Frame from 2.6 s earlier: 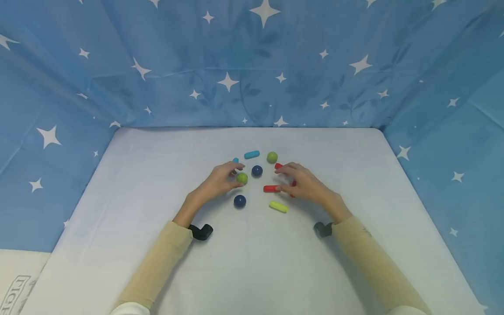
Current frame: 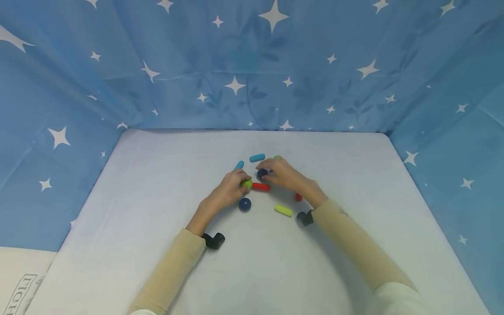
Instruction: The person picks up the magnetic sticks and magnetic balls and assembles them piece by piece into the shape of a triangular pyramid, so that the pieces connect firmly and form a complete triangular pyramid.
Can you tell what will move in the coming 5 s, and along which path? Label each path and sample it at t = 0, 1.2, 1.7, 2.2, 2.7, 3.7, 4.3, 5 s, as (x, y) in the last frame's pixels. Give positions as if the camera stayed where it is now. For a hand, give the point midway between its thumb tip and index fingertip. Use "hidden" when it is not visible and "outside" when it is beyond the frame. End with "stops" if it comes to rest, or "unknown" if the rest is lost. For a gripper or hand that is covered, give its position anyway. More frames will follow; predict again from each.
red magnetic stick: (261, 187) (261, 185) (261, 186) (259, 189) (257, 192) (255, 196) stops
dark blue magnetic ball: (262, 174) (278, 182) (275, 188) (271, 196) (266, 203) (259, 210) stops
yellow-green magnetic stick: (283, 210) (283, 210) (283, 210) (283, 210) (283, 209) (283, 207) (279, 200) (269, 187)
right hand: (264, 174) (279, 185) (276, 191) (273, 199) (268, 206) (285, 207) (281, 202) (272, 189)

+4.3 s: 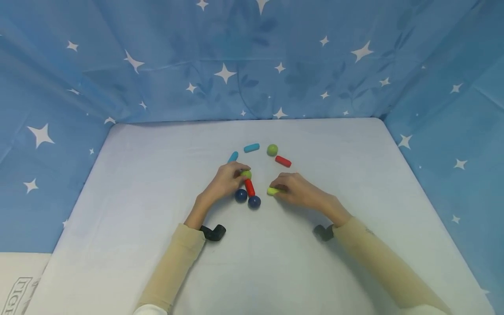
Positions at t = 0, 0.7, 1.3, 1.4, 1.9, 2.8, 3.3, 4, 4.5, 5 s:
dark blue magnetic ball: (254, 202) (254, 202) (255, 203) (255, 203) (255, 202) (259, 201) (263, 199) (266, 195) stops
yellow-green magnetic stick: (274, 191) (264, 178) (258, 176) (258, 176) (260, 177) (260, 175) (259, 173) stops
right hand: (276, 193) (268, 180) (262, 177) (262, 177) (274, 177) (279, 159) (274, 151) (275, 152) stops

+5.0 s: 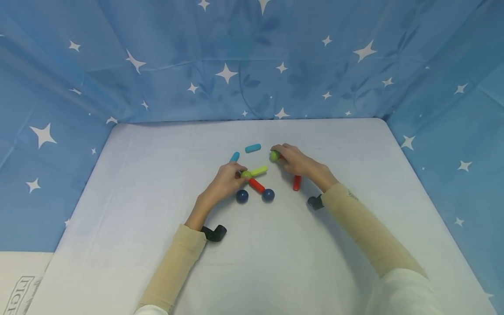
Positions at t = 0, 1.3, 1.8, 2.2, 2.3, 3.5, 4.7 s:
green magnetic ball: (274, 156) (280, 162) (281, 162) (283, 163) (284, 163) (272, 166) (262, 160)
right hand: (278, 156) (283, 162) (283, 162) (286, 163) (287, 164) (284, 167) (299, 192)

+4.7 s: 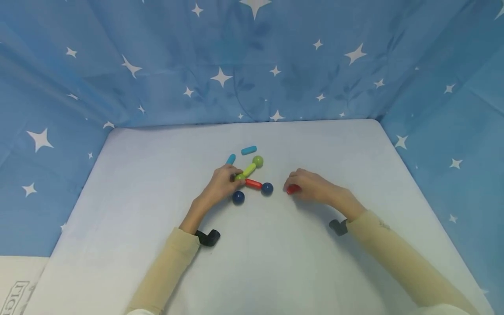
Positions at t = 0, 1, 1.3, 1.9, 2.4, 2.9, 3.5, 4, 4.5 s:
red magnetic stick: (293, 189) (270, 172) (265, 174) (262, 171) stops
left hand: (247, 178) (249, 181) (249, 181) (249, 182) (248, 182) (248, 176) (249, 149) stops
right hand: (294, 192) (271, 168) (267, 169) (267, 166) (267, 167) (269, 174) stops

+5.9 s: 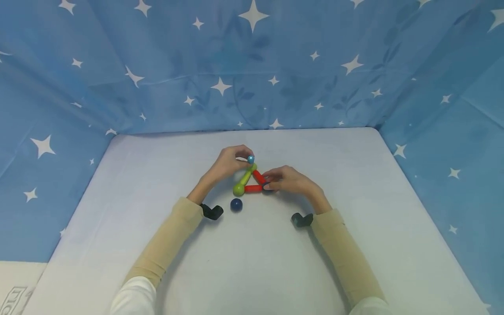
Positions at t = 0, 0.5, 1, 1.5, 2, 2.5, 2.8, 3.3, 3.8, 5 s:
red magnetic stick: hidden hidden hidden hidden hidden hidden hidden (296, 187) (299, 183) (267, 174)
light blue magnetic stick: hidden hidden (231, 166) (233, 167) (238, 176) (243, 177) stops
left hand: (256, 162) (247, 158) (237, 165) (239, 167) (245, 172) (247, 176) (246, 181) (245, 184) stops
right hand: (267, 183) (268, 182) (268, 182) (269, 182) (268, 182) (268, 181) (272, 179) (289, 179) (301, 186) (269, 173)

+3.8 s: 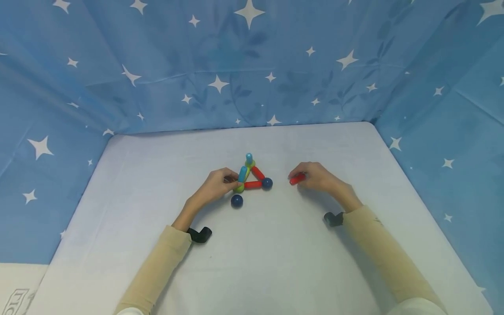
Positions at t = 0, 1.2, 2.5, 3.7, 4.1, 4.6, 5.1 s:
red magnetic stick: (298, 179) (266, 171) (259, 174) stops
dark blue magnetic ball: (236, 200) (236, 200) (236, 200) (239, 183) (243, 158) (249, 152) (250, 159)
left hand: (243, 182) (244, 182) (239, 186) (245, 185) (247, 159) (254, 153) (255, 160)
right hand: (300, 181) (268, 169) (268, 182) stops

